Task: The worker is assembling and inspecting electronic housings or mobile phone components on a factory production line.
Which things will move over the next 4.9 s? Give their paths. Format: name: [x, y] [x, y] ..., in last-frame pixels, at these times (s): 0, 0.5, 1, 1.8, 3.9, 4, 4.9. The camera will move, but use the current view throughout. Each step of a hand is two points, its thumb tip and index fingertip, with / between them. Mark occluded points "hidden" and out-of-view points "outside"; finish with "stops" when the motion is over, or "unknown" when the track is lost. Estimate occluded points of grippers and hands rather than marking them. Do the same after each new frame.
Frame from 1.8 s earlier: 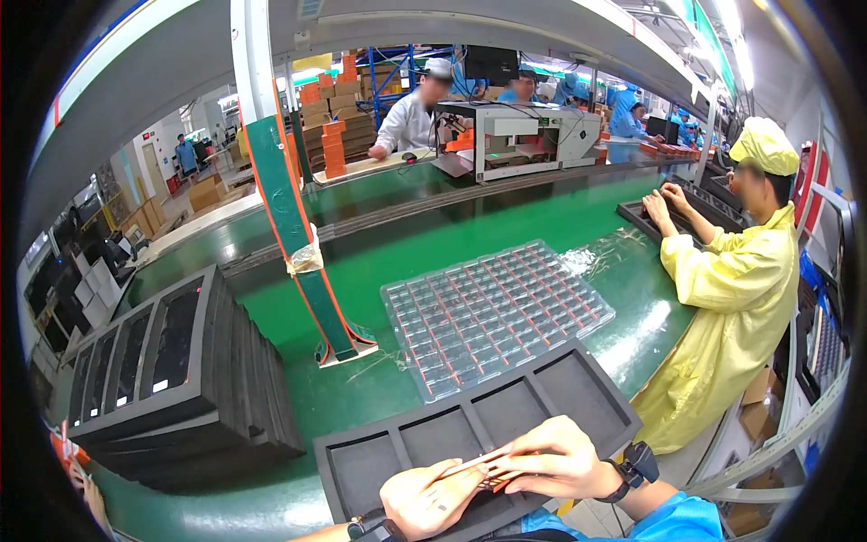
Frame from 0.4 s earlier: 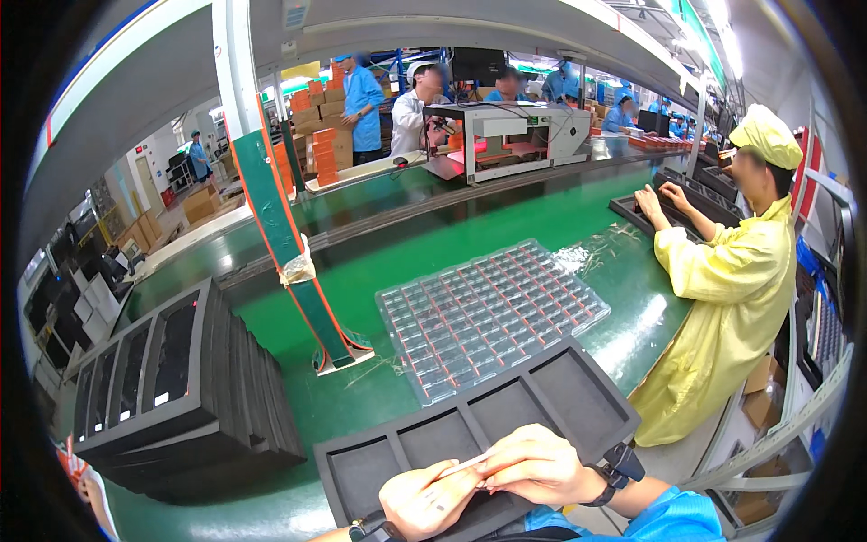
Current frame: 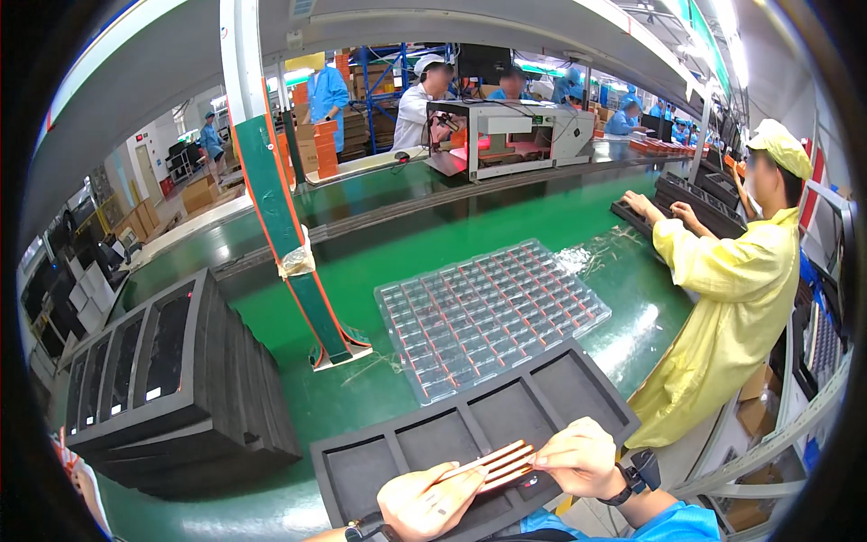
bunch of orange-edged phones: [490, 469] [495, 467] [486, 466] [496, 459] [656, 282] [648, 279] [689, 244]
black four-slot foam tray: [471, 436] [471, 436] [471, 436] [471, 436] [653, 283] [646, 281] [687, 247]
black four-slot foam tray: [133, 362] [133, 362] [133, 362] [133, 362] [133, 362] [133, 362] [341, 468]
bunch of orange-edged phones: [126, 362] [126, 362] [126, 362] [126, 362] [126, 362] [126, 362] [348, 476]
left hand: [470, 485]/[480, 474] [471, 485]/[481, 476] [469, 497]/[456, 456] [406, 475]/[399, 468] [254, 440]/[192, 383] [218, 438]/[159, 388] outside
right hand: [537, 464]/[537, 463] [535, 473]/[534, 470] [523, 493]/[522, 468] [549, 427]/[551, 396] [690, 326]/[685, 318] [686, 324]/[681, 314] [579, 429]/[548, 401]

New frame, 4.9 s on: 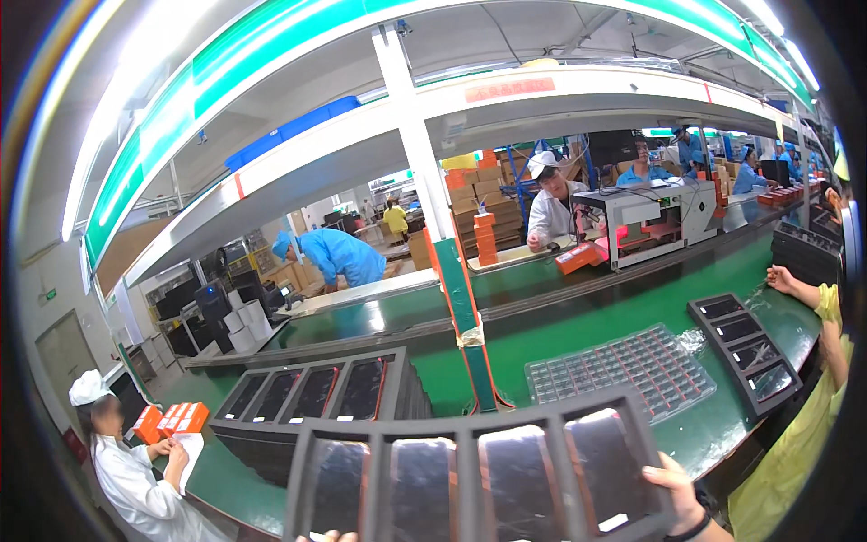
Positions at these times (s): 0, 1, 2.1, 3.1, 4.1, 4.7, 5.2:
black four-slot foam tray: [467, 481] [577, 502] stops
bunch of orange-edged phones: [470, 488] [584, 500] [581, 499] [581, 503] [562, 499] [620, 489] [579, 499]
left hand: outside [471, 508]/[467, 491] [549, 520]/[524, 487] [556, 518]/[557, 500] [571, 511]/[552, 483] [597, 525]/[615, 485] [547, 531]/[560, 499]
right hand: [649, 473]/[635, 452] [677, 467]/[686, 440] [615, 500]/[634, 460] [614, 497]/[626, 467] [620, 491]/[606, 477] [658, 482]/[650, 464] [585, 527]/[608, 476]

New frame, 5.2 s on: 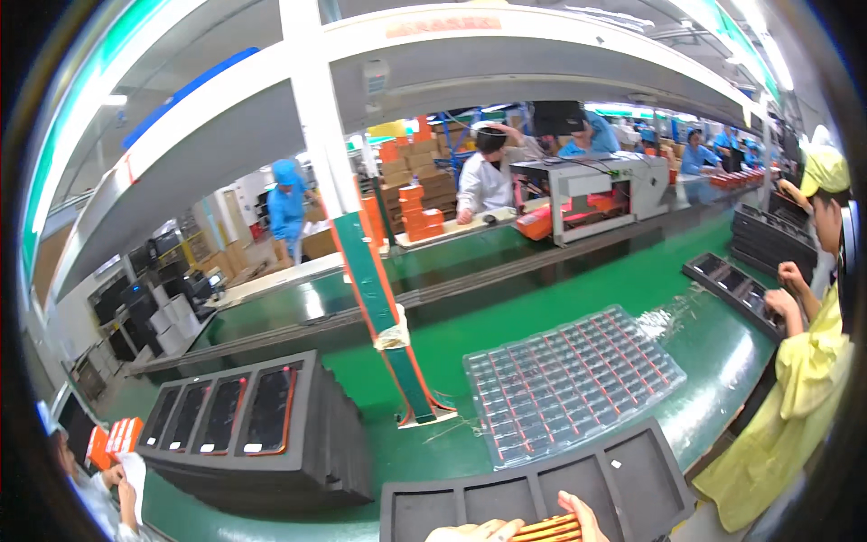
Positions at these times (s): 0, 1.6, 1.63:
right hand: outside/[575, 495] [615, 387]/[610, 381] [622, 395]/[617, 388]

